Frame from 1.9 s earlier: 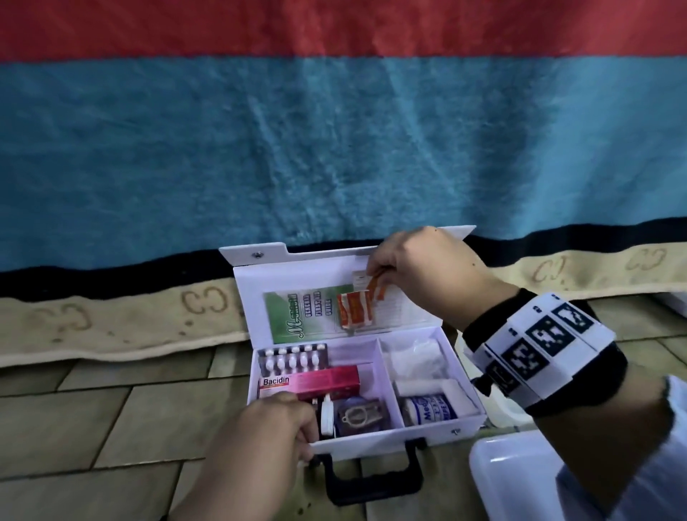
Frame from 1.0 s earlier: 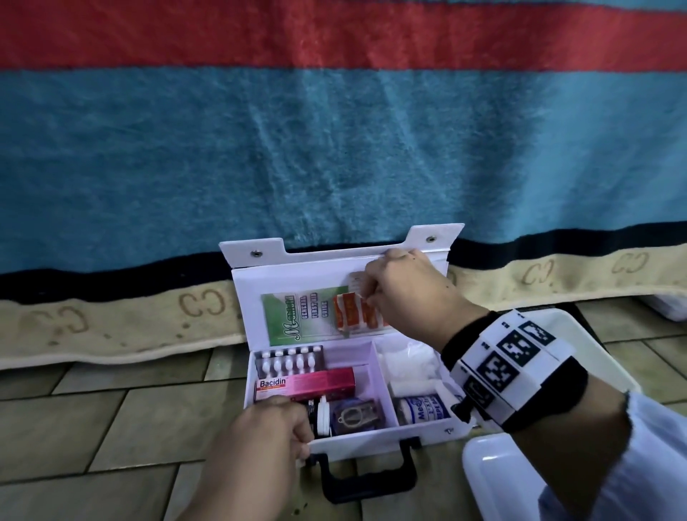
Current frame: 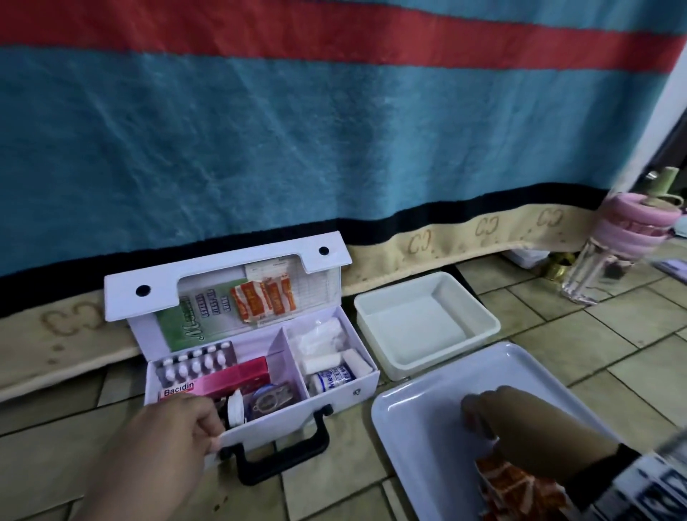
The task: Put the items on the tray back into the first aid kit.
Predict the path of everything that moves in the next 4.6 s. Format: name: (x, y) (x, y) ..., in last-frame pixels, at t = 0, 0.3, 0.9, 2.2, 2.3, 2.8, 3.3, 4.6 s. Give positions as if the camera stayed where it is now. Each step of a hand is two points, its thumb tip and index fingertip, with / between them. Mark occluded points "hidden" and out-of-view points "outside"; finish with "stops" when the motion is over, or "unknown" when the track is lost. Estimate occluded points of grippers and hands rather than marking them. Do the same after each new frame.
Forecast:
orange plaster packet: hidden (489, 457) (485, 444) (290, 247) (292, 247) (291, 264) (300, 275) (300, 287)
left hand: (217, 447)/(222, 455) (216, 448)/(221, 456) (217, 449)/(240, 442) (200, 430)/(218, 437) (203, 428)/(218, 436) (203, 431)/(212, 441) (199, 431)/(209, 440) (210, 434)/(212, 442)
right hand: (477, 437)/(463, 433) (479, 431)/(462, 425) (471, 432)/(482, 433) (291, 243)/(288, 246) (292, 245)/(289, 247) (289, 257)/(281, 257) (287, 257)/(287, 267) (328, 267)/(326, 276)

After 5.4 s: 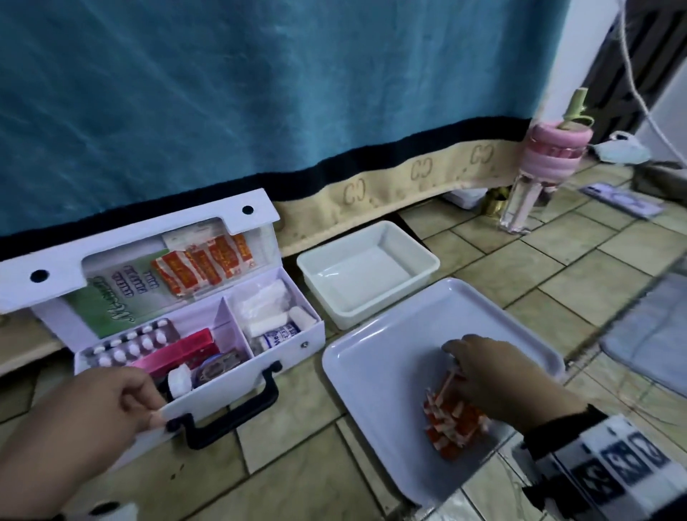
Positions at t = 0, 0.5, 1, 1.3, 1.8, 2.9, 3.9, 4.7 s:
orange plaster packet: (448, 387) (451, 388) (389, 332) (262, 302) (233, 205) (243, 242) (249, 247) (249, 247)
left hand: (151, 435)/(167, 421) (158, 435)/(172, 415) (157, 409)/(159, 415) (158, 409)/(157, 411) (154, 402)/(150, 409) (157, 412)/(155, 411) (227, 406)/(219, 389) (375, 424)/(391, 391)
right hand: (447, 369)/(441, 350) (453, 371)/(461, 373) (384, 312)/(381, 309) (259, 283)/(261, 288) (233, 189)/(225, 191) (243, 226)/(230, 224) (446, 377)/(432, 349) (447, 362)/(443, 366)

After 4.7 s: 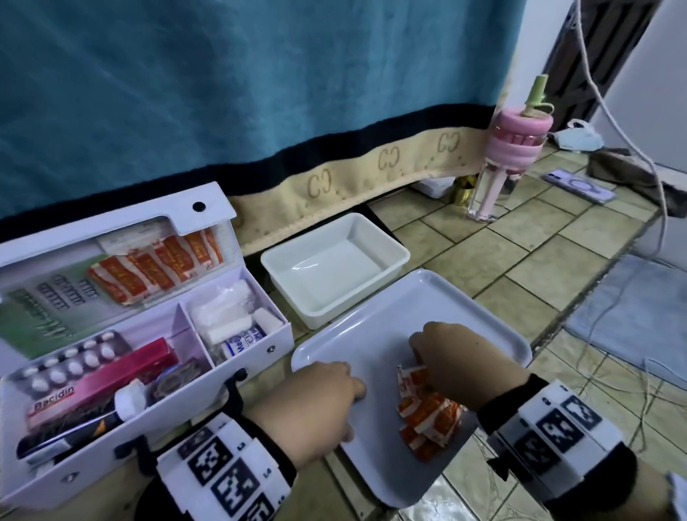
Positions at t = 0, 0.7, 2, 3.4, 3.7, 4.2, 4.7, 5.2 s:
white first aid kit case: (129, 338) (129, 338) (143, 325) (137, 341) (138, 340) stops
orange plaster packet: (416, 378) (416, 344) (134, 246) (165, 257) stops
orange plaster packet: hidden (410, 372) (410, 372) (410, 372) (409, 371) (402, 370) (402, 380) (310, 313)
left hand: (348, 426)/(364, 390) (344, 422)/(365, 385) (43, 464)/(66, 458) (65, 457)/(65, 465) (65, 489)/(85, 458) (68, 486)/(86, 458) (67, 483)/(91, 452) (50, 467)/(59, 471)
right hand: (420, 356)/(415, 360) (417, 335)/(422, 339) (127, 242)/(111, 239) (317, 313)/(306, 307) (401, 375)/(390, 356) (392, 356)/(387, 350) (390, 358)/(381, 359) (306, 312)/(297, 328)

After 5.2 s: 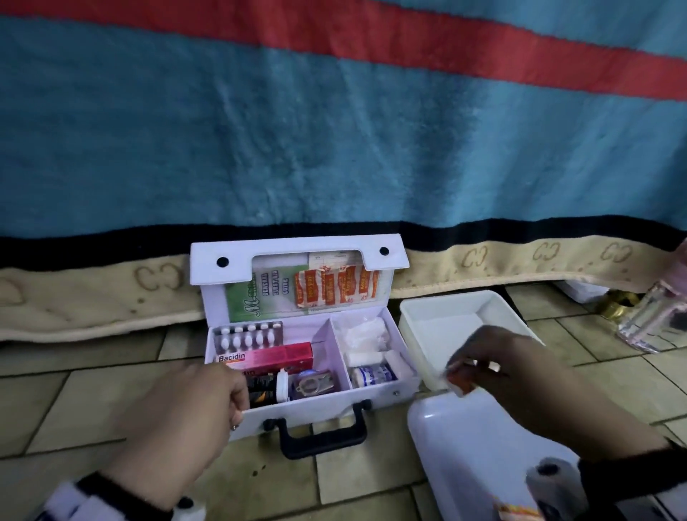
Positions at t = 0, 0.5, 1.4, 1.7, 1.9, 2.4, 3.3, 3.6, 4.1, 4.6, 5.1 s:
white first aid kit case: (306, 335) (293, 323) (281, 326) (278, 326) (282, 325) (284, 327) stops
orange plaster packet: (464, 378) (218, 268) (221, 247) (217, 244) (224, 251) (231, 273) (232, 282) (237, 286) (232, 288) (230, 292) (233, 294)
left hand: (228, 412)/(239, 419) (238, 405)/(246, 395) (221, 403)/(234, 391) (219, 398)/(235, 387) (218, 399)/(237, 387) (216, 399)/(233, 389) (216, 396)/(235, 383) (224, 406)/(233, 390) (231, 409)/(234, 389) (219, 402)/(234, 392) (220, 400)/(236, 391)
right hand: (455, 374)/(450, 388) (229, 256)/(219, 262) (249, 236)/(232, 232) (249, 234)/(227, 232) (252, 242)/(230, 238) (252, 266)/(235, 265) (229, 268)/(233, 280) (245, 272)/(236, 278) (251, 273)/(230, 276) (238, 268)/(225, 265) (240, 267)/(221, 269)

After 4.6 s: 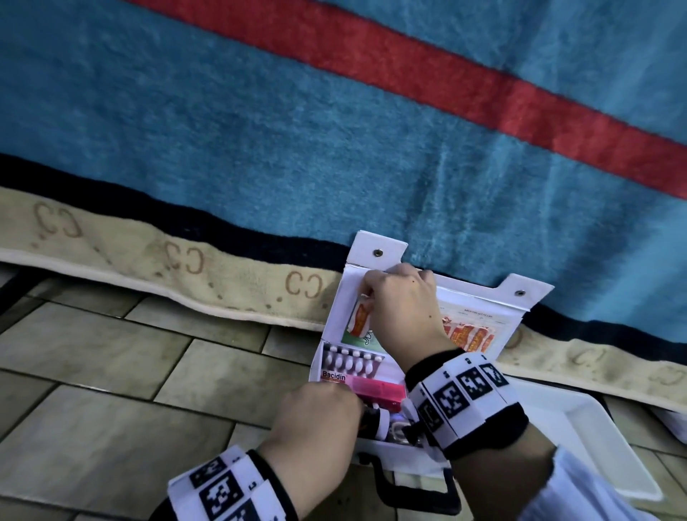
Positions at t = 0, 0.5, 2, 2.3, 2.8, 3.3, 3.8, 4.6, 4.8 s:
white first aid kit case: (406, 373) (406, 373) (393, 375) (404, 379) (415, 379) (419, 378) (420, 380) (426, 371) (424, 372)
orange plaster packet: hidden hidden outside outside outside outside (420, 340) (429, 290) (409, 303)
left hand: (331, 419)/(339, 413) (332, 417)/(341, 412) (298, 442)/(322, 440) (317, 445)/(344, 438) (338, 433)/(356, 440) (342, 425)/(351, 433) (343, 418)/(358, 427) (344, 417)/(357, 418) (342, 420)/(355, 421)
right hand: (375, 298)/(363, 292) (377, 297)/(359, 294) outside outside outside outside (405, 340)/(410, 344) (415, 290)/(418, 290) (411, 300)/(402, 298)

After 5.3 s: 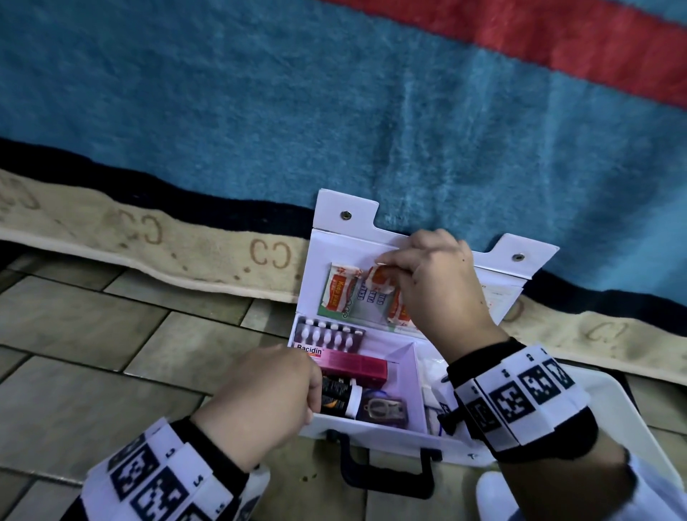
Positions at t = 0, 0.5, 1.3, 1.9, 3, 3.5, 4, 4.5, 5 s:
white first aid kit case: (399, 348) (400, 348) (399, 347) (400, 347) (386, 352) stops
orange plaster packet: (380, 278) (377, 280) (371, 291) (367, 299) (377, 297) stops
orange plaster packet: hidden hidden hidden hidden outside outside outside outside (567, 473)
left hand: (303, 401)/(321, 403) (301, 399)/(319, 402) (304, 398)/(320, 403) (303, 396)/(318, 397) outside outside outside outside (503, 503)/(524, 451)
right hand: (389, 273)/(376, 266) (384, 256)/(376, 258) (383, 276)/(378, 280) (384, 284)/(375, 287) outside outside outside outside (575, 482)/(563, 480)

